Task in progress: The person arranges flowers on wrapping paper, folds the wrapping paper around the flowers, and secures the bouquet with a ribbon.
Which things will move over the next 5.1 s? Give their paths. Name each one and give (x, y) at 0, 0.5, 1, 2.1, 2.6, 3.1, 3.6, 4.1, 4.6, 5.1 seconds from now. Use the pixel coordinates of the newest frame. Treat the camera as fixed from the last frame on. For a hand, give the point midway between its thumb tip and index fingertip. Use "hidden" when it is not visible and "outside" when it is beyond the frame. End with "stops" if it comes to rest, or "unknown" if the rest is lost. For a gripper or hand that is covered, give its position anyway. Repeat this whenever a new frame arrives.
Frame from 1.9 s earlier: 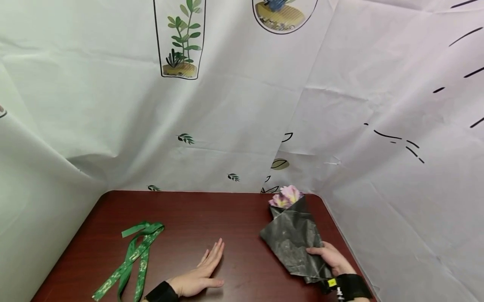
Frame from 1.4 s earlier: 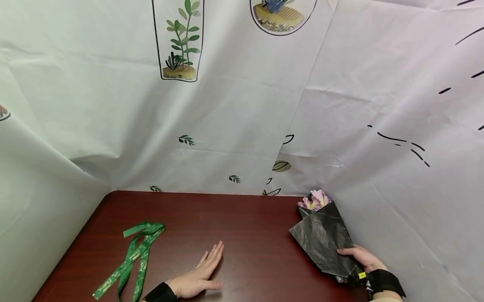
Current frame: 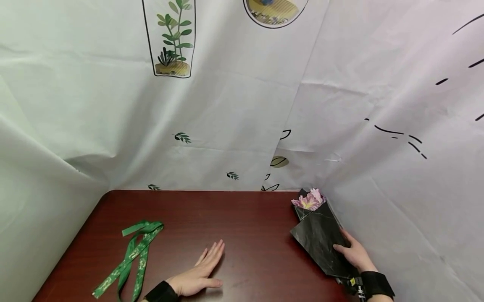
green patterned ribbon: (136, 250) (136, 250) (136, 250) (139, 244) (204, 279) (212, 277) (216, 279) (209, 245) (208, 255) (213, 250)
left hand: (223, 266) (223, 266) (211, 257) (180, 239) (209, 258) (208, 247) (218, 249) (118, 227) (198, 253) (206, 255)
right hand: (342, 240) (344, 238) (334, 230) (248, 233) (230, 245) (247, 240) (219, 252) (251, 251) (242, 255) (255, 249)

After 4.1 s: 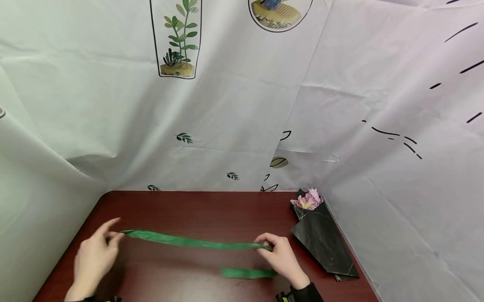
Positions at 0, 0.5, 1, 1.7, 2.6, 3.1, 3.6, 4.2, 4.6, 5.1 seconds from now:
pink flower bouquet wrapped in black paper: (324, 235) (324, 235) (324, 235) (324, 235) (324, 235) (324, 235) (319, 234) (318, 236) (319, 234) (316, 229)
left hand: (120, 228) (201, 253) (209, 255) (156, 254) (156, 241) (154, 240) (155, 244) (157, 244) (157, 244) (161, 244)
right hand: (254, 250) (244, 254) (257, 248) (261, 245) (267, 249) (344, 233) (345, 246) (342, 251) (340, 248) (334, 242)

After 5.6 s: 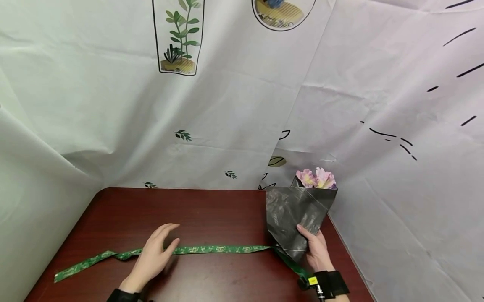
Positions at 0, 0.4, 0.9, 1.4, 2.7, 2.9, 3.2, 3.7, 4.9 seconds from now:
pink flower bouquet wrapped in black paper: (305, 214) (274, 212) (247, 218) (249, 218) (252, 214) (252, 214) (251, 214) (248, 215) (234, 223)
left hand: (179, 234) (233, 230) (252, 211) (240, 201) (238, 214) (239, 220) (238, 220) (234, 221) (220, 203)
right hand: (303, 224) (269, 221) (244, 226) (243, 227) (248, 224) (248, 224) (247, 224) (247, 223) (232, 235)

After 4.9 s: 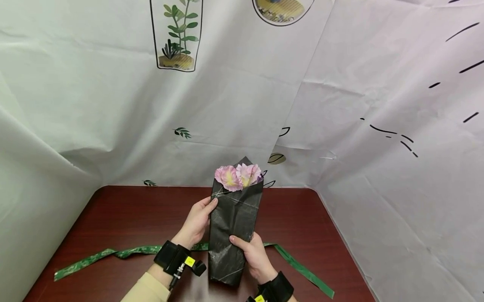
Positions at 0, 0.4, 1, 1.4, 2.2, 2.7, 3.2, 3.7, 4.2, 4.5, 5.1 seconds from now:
pink flower bouquet wrapped in black paper: (234, 221) (236, 219) (242, 217) (236, 218) (220, 233) stops
left hand: (220, 200) (223, 215) (223, 242) (221, 255) (204, 255) (205, 256) (208, 253) (205, 254) (207, 260) (207, 261) (211, 264)
right hand: (232, 233) (233, 231) (238, 226) (234, 228) (220, 241) (221, 238) (224, 235) (223, 235) (222, 233) (225, 231) (233, 232)

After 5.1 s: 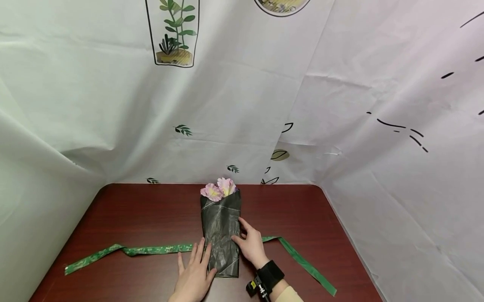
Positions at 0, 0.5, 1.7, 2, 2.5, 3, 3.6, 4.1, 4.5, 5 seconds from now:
green patterned ribbon: (188, 247) (188, 247) (188, 247) (198, 241) (199, 245) (196, 249) (192, 255) (174, 234) (212, 223) (221, 230)
left hand: (214, 262) (215, 259) (180, 254) (175, 250) (175, 255) (183, 239) (177, 226) (218, 225) (235, 228) (229, 225)
right hand: (236, 230) (236, 236) (252, 250) (260, 238) (260, 250) (257, 244) (257, 225) (238, 224) (223, 246) (220, 243)

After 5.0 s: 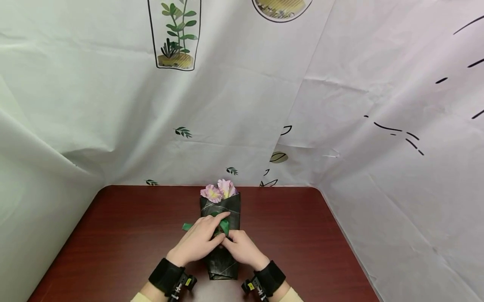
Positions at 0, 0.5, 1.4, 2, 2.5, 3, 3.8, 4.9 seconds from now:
green patterned ribbon: (225, 226) (223, 228) (230, 233) (229, 235) stops
left hand: (228, 226) (227, 230) (226, 240) (225, 238) (220, 235) (221, 236) (222, 239) (219, 240)
right hand: (219, 244) (219, 236) (225, 225) (227, 227) (234, 234) (223, 250) (222, 251) (240, 242)

